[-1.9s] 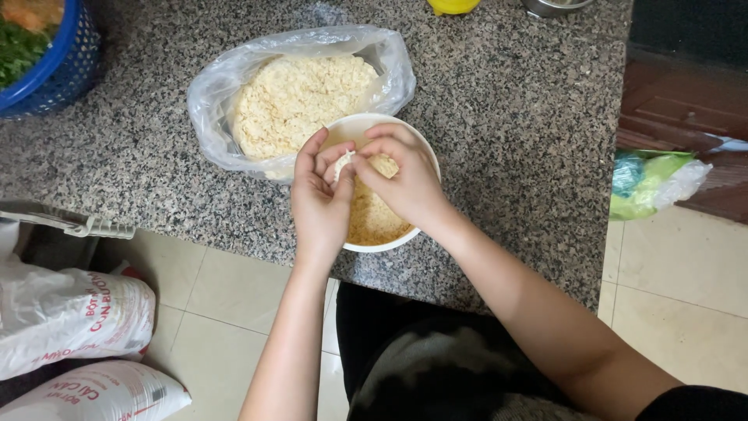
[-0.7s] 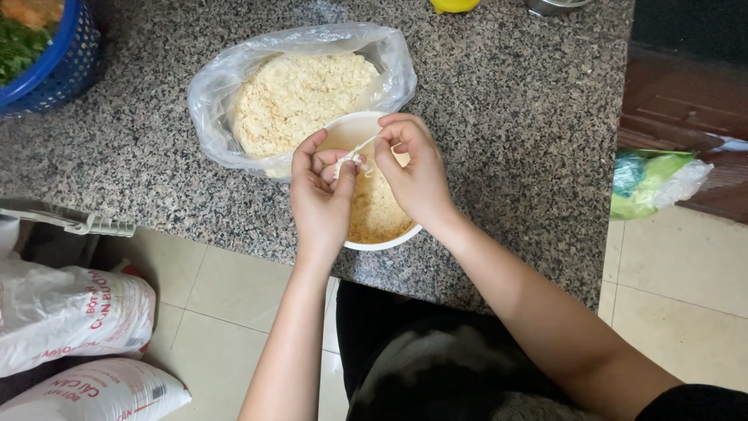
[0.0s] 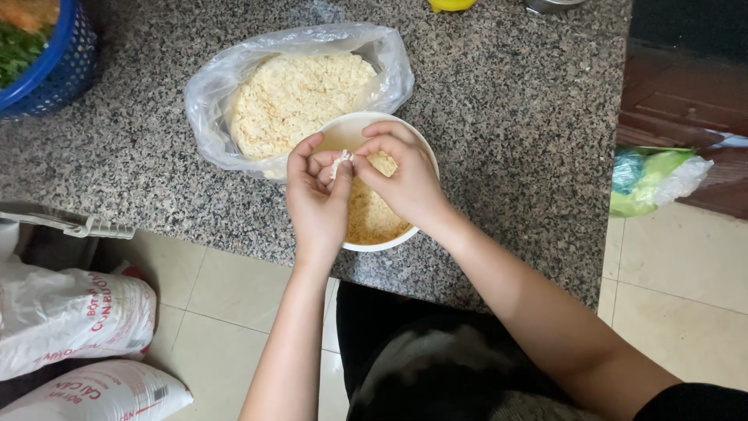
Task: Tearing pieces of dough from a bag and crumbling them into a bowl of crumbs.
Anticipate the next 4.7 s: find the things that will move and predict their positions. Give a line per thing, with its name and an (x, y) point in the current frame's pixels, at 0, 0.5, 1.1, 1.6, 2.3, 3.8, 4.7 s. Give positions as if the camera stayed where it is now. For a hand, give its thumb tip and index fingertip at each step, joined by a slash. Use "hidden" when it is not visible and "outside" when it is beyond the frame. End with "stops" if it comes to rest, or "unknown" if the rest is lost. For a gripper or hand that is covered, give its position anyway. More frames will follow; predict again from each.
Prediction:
small white stringy piece of dough: (340, 160) (339, 159) (332, 165) (332, 173) (342, 168) (348, 156) (349, 158)
left hand: (345, 167)/(318, 136) (343, 166)/(314, 138) (343, 164)/(317, 138) (347, 167)/(326, 138) (331, 155)/(316, 133) (340, 162)/(310, 133) (337, 160)/(311, 134)
right hand: (357, 164)/(359, 156) (358, 161)/(364, 149) (375, 145)/(371, 141) (370, 149)/(368, 147) (368, 150)/(369, 149) (374, 145)/(377, 130) (368, 152)/(366, 150)

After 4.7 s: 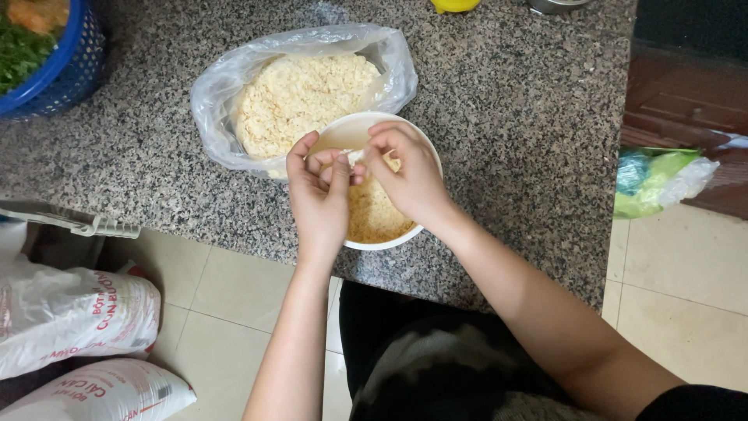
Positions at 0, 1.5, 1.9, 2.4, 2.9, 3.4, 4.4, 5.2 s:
small white stringy piece of dough: (352, 158) (351, 159) (346, 156) (330, 171) (333, 175) (333, 175) (338, 167) (338, 167)
left hand: (340, 160)/(313, 135) (342, 159)/(316, 135) (334, 162)/(312, 138) (347, 167)/(324, 138) (350, 165)/(352, 158) (347, 164)/(349, 162) (320, 170)/(328, 137) (343, 166)/(323, 135)
right hand: (370, 152)/(368, 151) (358, 157)/(356, 158) (369, 137)/(367, 142) (361, 143)/(357, 148) (361, 146)/(361, 152) (357, 162)/(354, 155) (360, 160)/(359, 152) (361, 162)/(353, 142)

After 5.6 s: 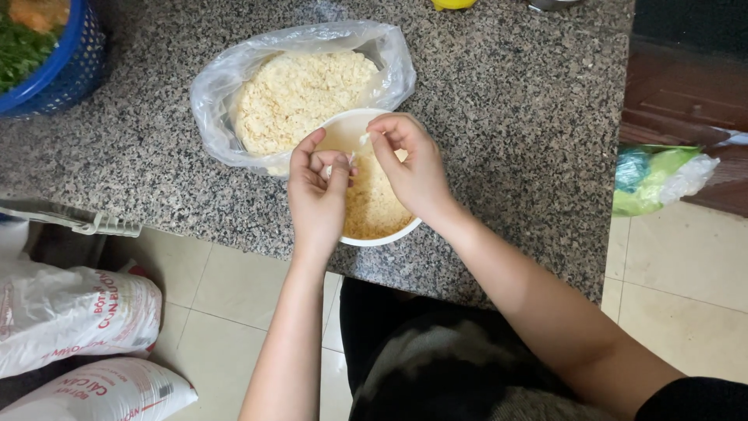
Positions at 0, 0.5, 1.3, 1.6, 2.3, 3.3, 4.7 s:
left hand: (341, 161)/(319, 132) (347, 164)/(322, 133) (332, 157)/(317, 131) (326, 155)/(314, 130) (341, 163)/(315, 132) (344, 163)/(311, 132) (343, 161)/(344, 149)
right hand: (377, 138)/(369, 133) (368, 144)/(361, 141) (370, 152)/(361, 131) (354, 171)/(341, 166) (376, 139)/(367, 134) (356, 159)/(355, 149) (366, 144)/(359, 144)

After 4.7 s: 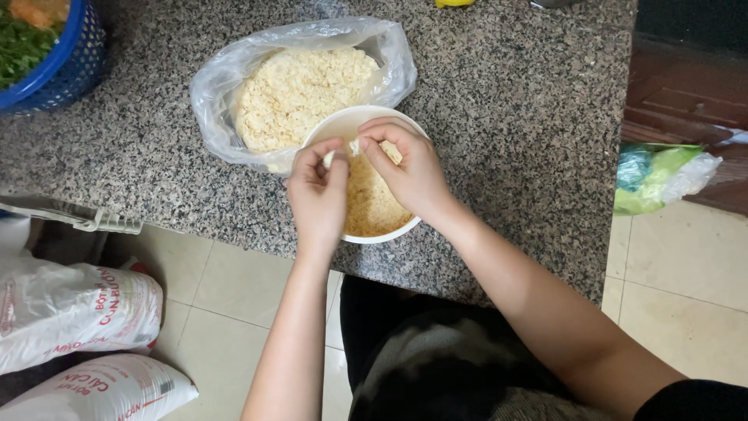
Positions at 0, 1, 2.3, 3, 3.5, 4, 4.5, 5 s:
left hand: (342, 159)/(343, 146) (345, 158)/(347, 156) (343, 159)/(345, 155) (341, 165)/(329, 136) (343, 157)/(330, 134) (347, 160)/(324, 133) (350, 160)/(332, 133) (345, 159)/(329, 137)
right hand: (365, 141)/(358, 141) (356, 155)/(355, 148) (376, 140)/(376, 137) (356, 156)/(356, 150) (364, 149)/(365, 145) (356, 154)/(357, 148) (358, 156)/(357, 150) (365, 152)/(362, 146)

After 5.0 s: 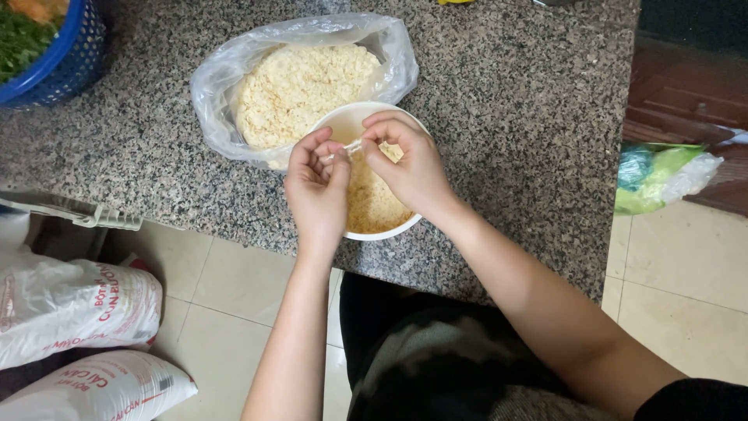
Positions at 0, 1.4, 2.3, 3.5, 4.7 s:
left hand: (346, 155)/(331, 132) (348, 153)/(325, 127) (345, 153)/(316, 128) stops
right hand: (367, 148)/(364, 142) (357, 156)/(354, 149) (383, 129)/(381, 126) (363, 144)/(359, 144) (367, 146)/(367, 135)

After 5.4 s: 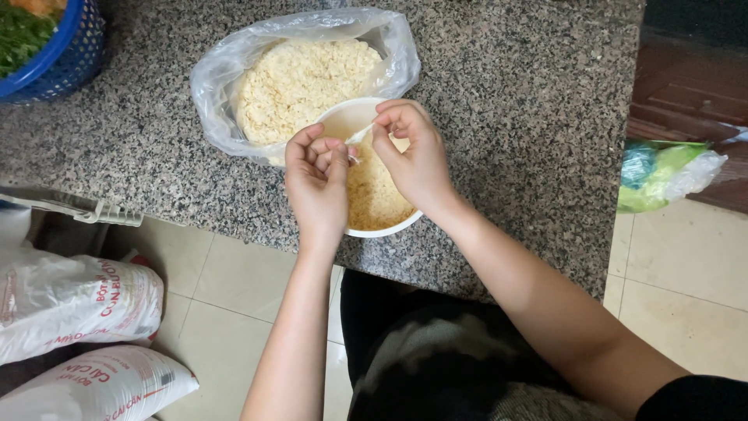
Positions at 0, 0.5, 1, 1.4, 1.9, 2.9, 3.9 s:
left hand: (343, 149)/(320, 126) (359, 154)/(343, 128) (356, 157)/(338, 127) (346, 155)/(342, 131) (353, 148)/(355, 140) stops
right hand: (376, 132)/(377, 126) (365, 142)/(364, 139) (363, 148)/(362, 141) (383, 124)/(378, 117) (366, 141)/(363, 135) (364, 144)/(362, 139) (362, 144)/(357, 141)

